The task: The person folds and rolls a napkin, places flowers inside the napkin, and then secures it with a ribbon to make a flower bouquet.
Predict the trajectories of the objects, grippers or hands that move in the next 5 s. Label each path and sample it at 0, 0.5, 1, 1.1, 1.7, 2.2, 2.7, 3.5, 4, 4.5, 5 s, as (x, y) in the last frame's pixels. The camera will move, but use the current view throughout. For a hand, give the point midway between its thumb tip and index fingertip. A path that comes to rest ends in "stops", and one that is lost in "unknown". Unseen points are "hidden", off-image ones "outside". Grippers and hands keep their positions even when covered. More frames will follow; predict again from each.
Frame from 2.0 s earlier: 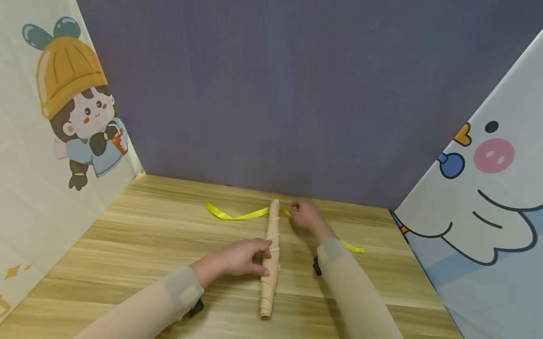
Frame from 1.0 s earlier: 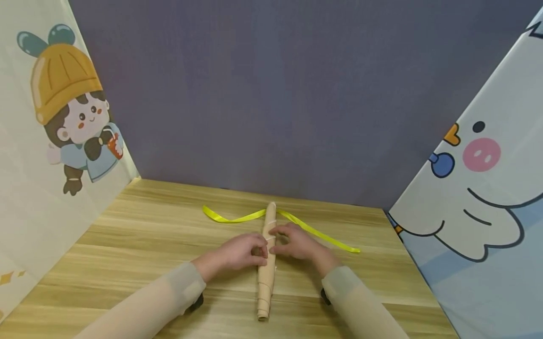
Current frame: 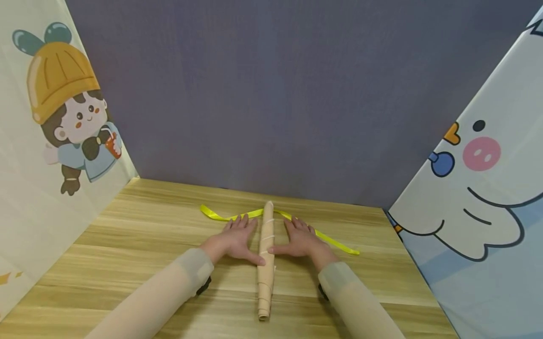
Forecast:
yellow satin ribbon: (277, 212) (277, 216) (277, 221) (277, 222) (277, 222) (277, 222) (277, 224) (277, 228) (277, 231) stops

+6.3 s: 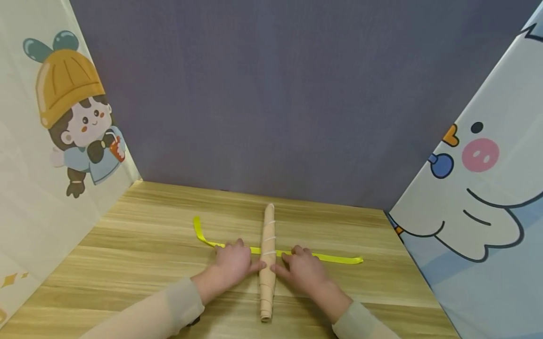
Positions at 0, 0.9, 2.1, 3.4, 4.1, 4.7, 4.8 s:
yellow satin ribbon: (278, 252) (278, 251) (278, 252) (278, 262) stops
left hand: (256, 265) (256, 264) (243, 249) (234, 258) (228, 264) stops
right hand: (279, 265) (279, 264) (302, 255) (308, 268) (307, 271) (311, 268) (310, 268)

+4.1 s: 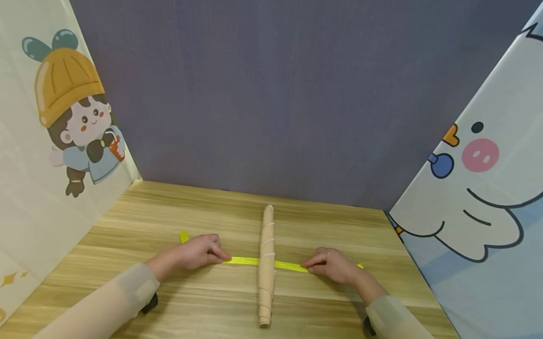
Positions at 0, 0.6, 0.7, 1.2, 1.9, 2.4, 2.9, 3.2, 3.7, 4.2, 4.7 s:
left hand: (228, 263) (226, 261) (227, 259) (227, 261) (216, 255) (221, 258) (220, 259) (215, 259) (205, 260) (209, 253) (223, 246)
right hand: (307, 271) (310, 268) (310, 268) (310, 269) (340, 259) (338, 270) (337, 272) (339, 272) (339, 272) (339, 270) (334, 267)

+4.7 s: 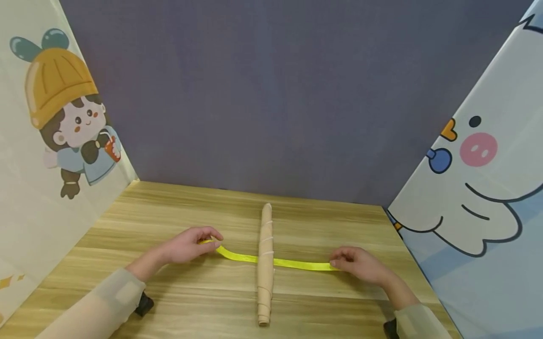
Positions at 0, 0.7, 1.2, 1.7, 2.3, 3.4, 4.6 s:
yellow satin ribbon: (275, 262) (274, 263) (274, 261) (274, 259) (273, 256) (274, 248) (272, 239)
left hand: (220, 245) (220, 250) (230, 241) (245, 237) (259, 237) (260, 236) (262, 227)
right hand: (333, 264) (330, 262) (317, 245) (300, 235) (293, 235) (293, 229) (288, 226)

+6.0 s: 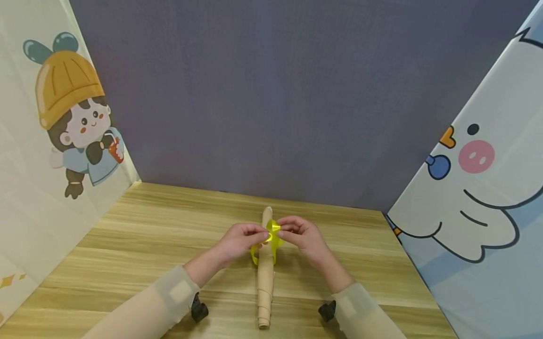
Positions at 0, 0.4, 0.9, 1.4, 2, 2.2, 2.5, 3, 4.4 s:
right hand: (279, 229) (276, 228) (271, 227) (272, 225) (278, 228) (278, 227) (279, 226) (285, 223) (277, 241)

